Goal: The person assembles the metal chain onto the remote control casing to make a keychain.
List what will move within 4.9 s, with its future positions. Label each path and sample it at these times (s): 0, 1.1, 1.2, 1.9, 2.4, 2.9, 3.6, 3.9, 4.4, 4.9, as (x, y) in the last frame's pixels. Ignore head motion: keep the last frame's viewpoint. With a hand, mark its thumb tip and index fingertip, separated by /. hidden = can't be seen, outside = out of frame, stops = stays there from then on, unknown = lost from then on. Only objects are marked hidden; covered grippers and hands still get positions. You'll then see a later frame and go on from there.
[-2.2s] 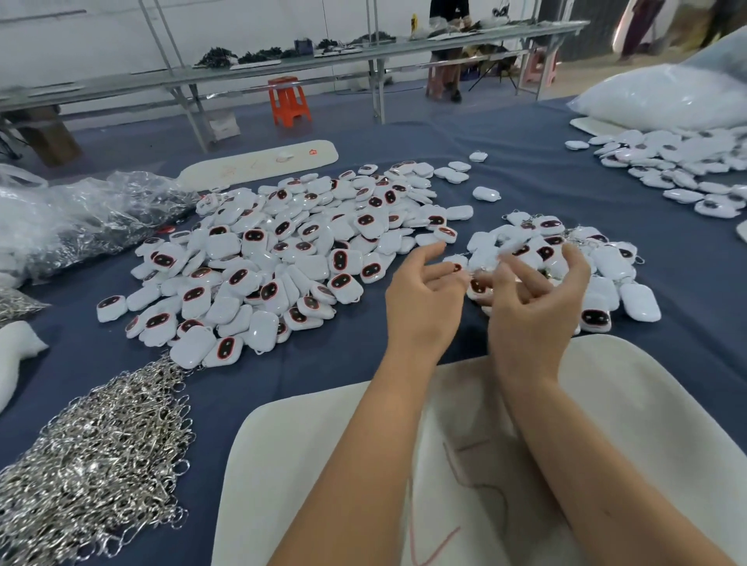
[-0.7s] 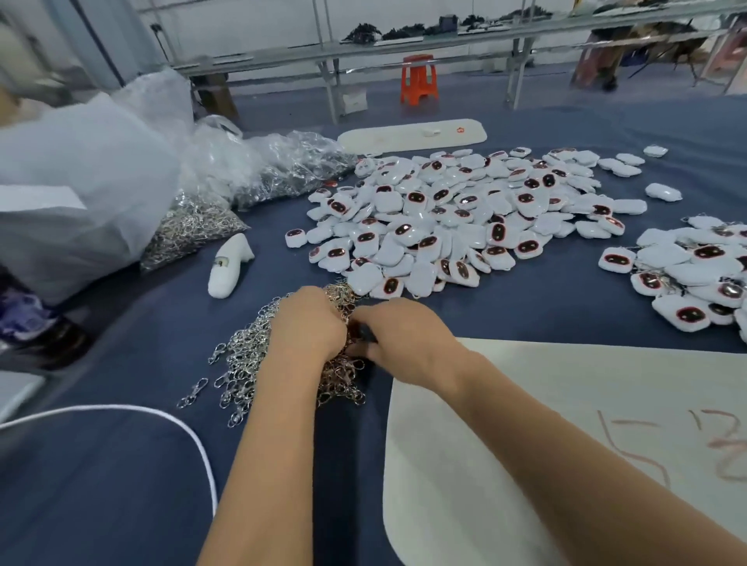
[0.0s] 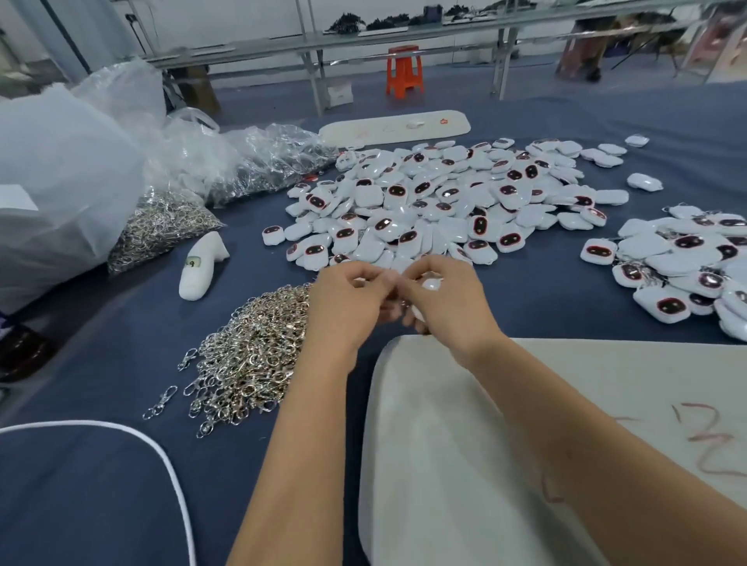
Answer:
white remote casing: (427, 292) (576, 299) (565, 305) (567, 304) (575, 303) (578, 303) (579, 307) (580, 305) (583, 303) (576, 311)
metal keychain clasp: (391, 284) (509, 281) (514, 285) (525, 296) (528, 301) (531, 306) (536, 304) (534, 303) (532, 299) (538, 298)
left hand: (387, 278)/(394, 284) (504, 286)/(505, 294) (505, 291)/(506, 297) (513, 292)/(520, 297) (514, 294)/(523, 301) (515, 297)/(526, 303) (520, 296)/(531, 304) (520, 297)/(527, 305) (520, 296)/(529, 300) (527, 289)/(536, 293)
right hand: (397, 280)/(403, 287) (534, 279)/(540, 261) (523, 288)/(521, 280) (532, 288)/(527, 289) (536, 292)/(529, 294) (537, 294)/(530, 294) (540, 289)/(532, 293) (537, 291)/(530, 292) (540, 294)/(534, 294) (543, 285)/(532, 290)

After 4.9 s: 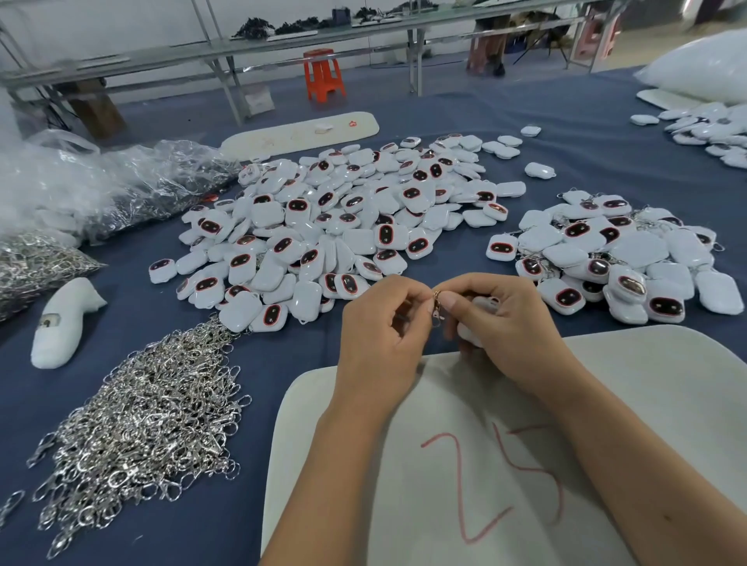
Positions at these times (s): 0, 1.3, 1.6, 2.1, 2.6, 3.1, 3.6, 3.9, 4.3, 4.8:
white remote casing: (477, 317) (480, 311) (481, 308) (466, 323) (469, 278) (467, 298) (461, 310) (468, 301) (466, 308) (467, 308)
metal keychain clasp: (438, 310) (440, 309) (440, 307) (444, 290) (435, 303) (447, 319) (439, 319) (444, 330) stops
left hand: (426, 302)/(434, 306) (428, 302)/(435, 310) (427, 294)/(438, 301) (430, 281)/(437, 288) (424, 303)/(433, 310) (429, 318)/(438, 326) (426, 315)/(433, 326) (425, 321)/(436, 331) (418, 330)/(434, 333) (420, 328)/(437, 325)
right hand: (442, 295)/(431, 302) (447, 296)/(437, 303) (447, 293)/(440, 299) (443, 284)/(437, 290) (465, 291)/(483, 261) (462, 281)/(456, 285) (451, 300)/(446, 303) (462, 285)/(458, 289) (459, 296)/(454, 302) (462, 289)/(460, 296)

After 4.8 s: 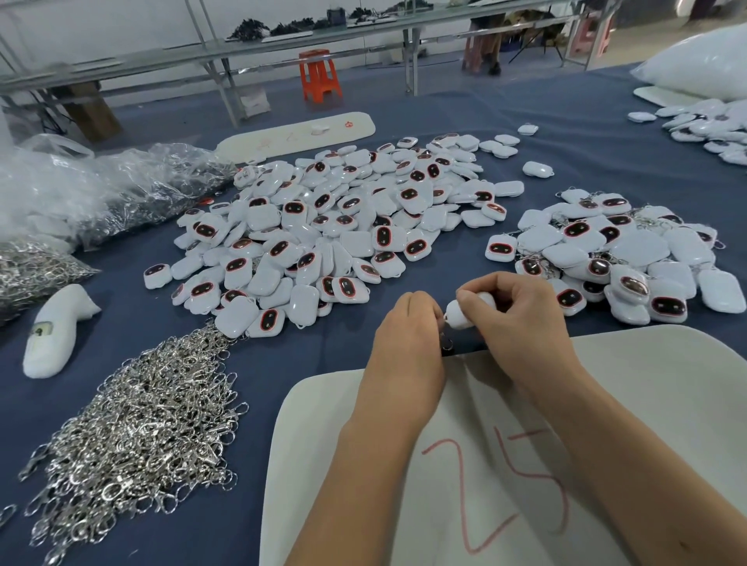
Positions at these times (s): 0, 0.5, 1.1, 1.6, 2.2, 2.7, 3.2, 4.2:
white remote casing: (467, 310) (474, 299) (459, 305) (462, 288) (452, 306) (457, 289) (448, 296) (497, 258)
metal keychain clasp: (446, 337) (447, 303) (444, 307) (441, 311) (441, 310) (442, 309) (413, 301) (476, 279)
left hand: (420, 332)/(437, 329) (444, 313)/(450, 301) (419, 330)/(427, 333) (428, 298)/(436, 294) (414, 320)/(425, 324) (430, 301)/(424, 294) (411, 304)/(408, 295) (457, 274)/(459, 261)
right hand: (462, 291)/(460, 299) (471, 281)/(464, 287) (450, 293)/(462, 300) (468, 273)/(458, 281) (439, 292)/(453, 302) (463, 276)/(451, 277) (455, 281)/(448, 282) (513, 257)/(514, 250)

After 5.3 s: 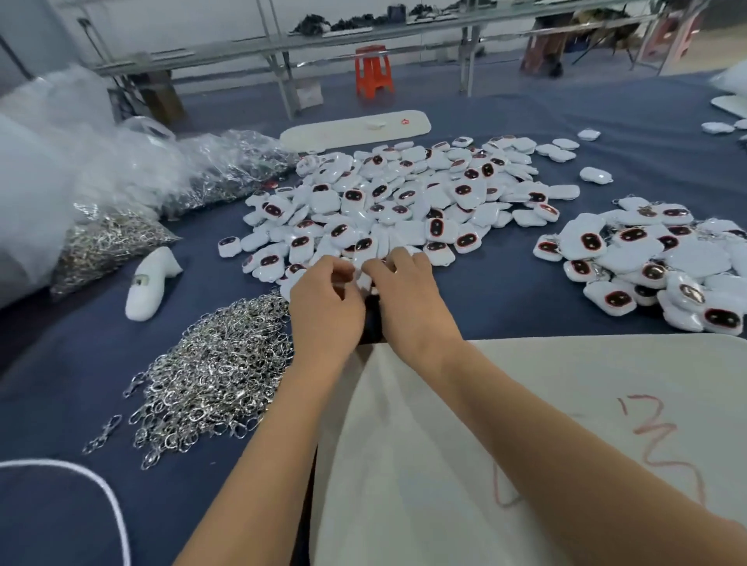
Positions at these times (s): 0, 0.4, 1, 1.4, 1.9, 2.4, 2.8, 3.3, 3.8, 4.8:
white remote casing: (386, 265) (353, 295) (295, 347) (340, 325) (431, 320) (521, 315) (528, 311) (530, 308) (532, 306) (549, 303)
metal keychain clasp: hidden hidden (266, 356) (300, 328) (477, 287) (480, 307) (482, 296) (485, 301) (486, 298) (498, 285)
left hand: (351, 284)/(356, 272) (296, 301)/(307, 281) (235, 305)/(245, 294) (279, 291)/(290, 289) (465, 292)/(459, 282) (477, 292)/(469, 298) (475, 301)/(477, 292) (476, 300)/(480, 293) (479, 303)/(479, 292) (488, 291)/(497, 294)
right hand: (385, 301)/(361, 271) (329, 322)/(318, 313) (269, 352)/(278, 359) (311, 329)/(307, 335) (486, 287)/(486, 302) (479, 312)/(483, 303) (487, 302)/(485, 304) (491, 300)/(485, 304) (497, 300)/(490, 298) (510, 289)/(507, 284)

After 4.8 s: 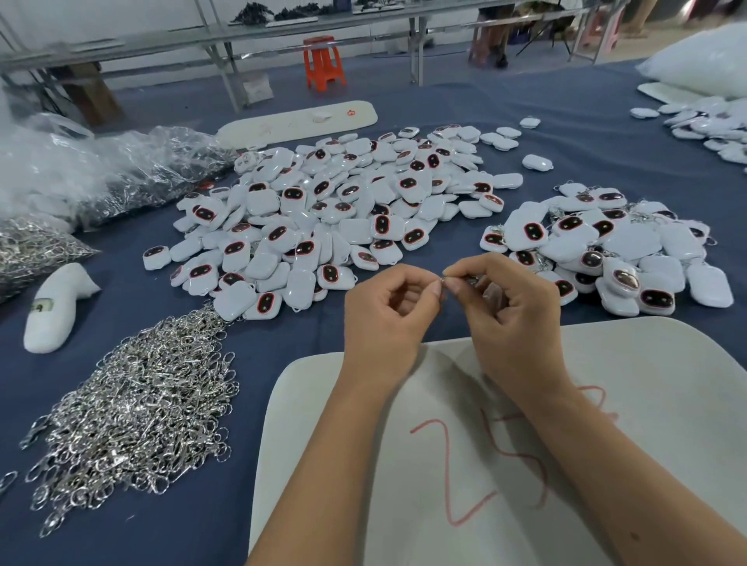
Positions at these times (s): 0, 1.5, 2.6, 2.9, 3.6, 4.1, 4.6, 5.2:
white remote casing: (495, 296) (498, 281) (480, 281) (474, 284) (479, 280) (456, 286) (468, 277) (457, 276)
metal keychain clasp: (442, 281) (436, 284) (460, 303) (458, 300) (452, 291) (435, 307) (436, 291) (410, 284)
left hand: (432, 289)/(441, 291) (416, 285)/(425, 294) (441, 319)/(450, 319) (441, 302)/(446, 314) (443, 292)/(450, 297) (426, 301)/(425, 317) (442, 295)/(446, 284) (423, 281)/(427, 294)
right hand: (455, 284)/(451, 280) (488, 278)/(485, 247) (470, 273)/(484, 265) (462, 279)/(479, 271) (477, 266)/(487, 269) (453, 279)/(465, 272) (474, 266)/(474, 259) (463, 263)/(465, 264)

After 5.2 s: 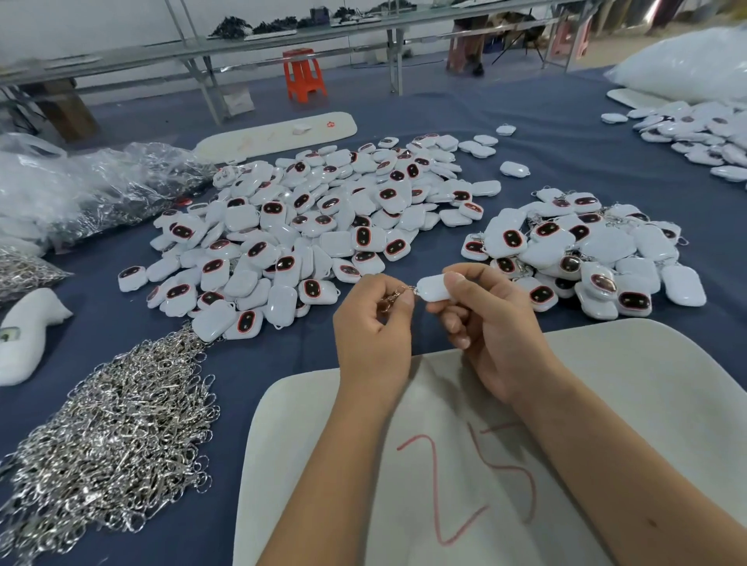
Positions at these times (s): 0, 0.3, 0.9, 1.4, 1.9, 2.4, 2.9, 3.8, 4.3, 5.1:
white remote casing: (438, 287) (438, 292) (436, 284) (435, 290) (442, 282) (442, 284) (438, 290) (558, 236) stops
metal keychain clasp: (392, 298) (393, 295) (393, 290) (394, 296) (390, 288) (421, 306) (409, 300) hidden hidden hidden
left hand: (404, 293)/(409, 307) (395, 306)/(401, 317) (404, 291)/(407, 284) (401, 301)/(409, 290) (399, 289)/(410, 293) (414, 295)/(420, 295) (398, 303)/(403, 310) (465, 245)/(479, 243) (348, 290)/(367, 285) (203, 377)/(190, 366)
right hand: (443, 275)/(446, 275) (433, 283)/(449, 282) (442, 277)/(443, 272) (442, 276)/(445, 278) (449, 278)/(447, 270) (451, 275)/(444, 270) (441, 279)/(443, 276) (518, 253)/(596, 202) (418, 311)/(412, 301) (281, 330)/(250, 301)

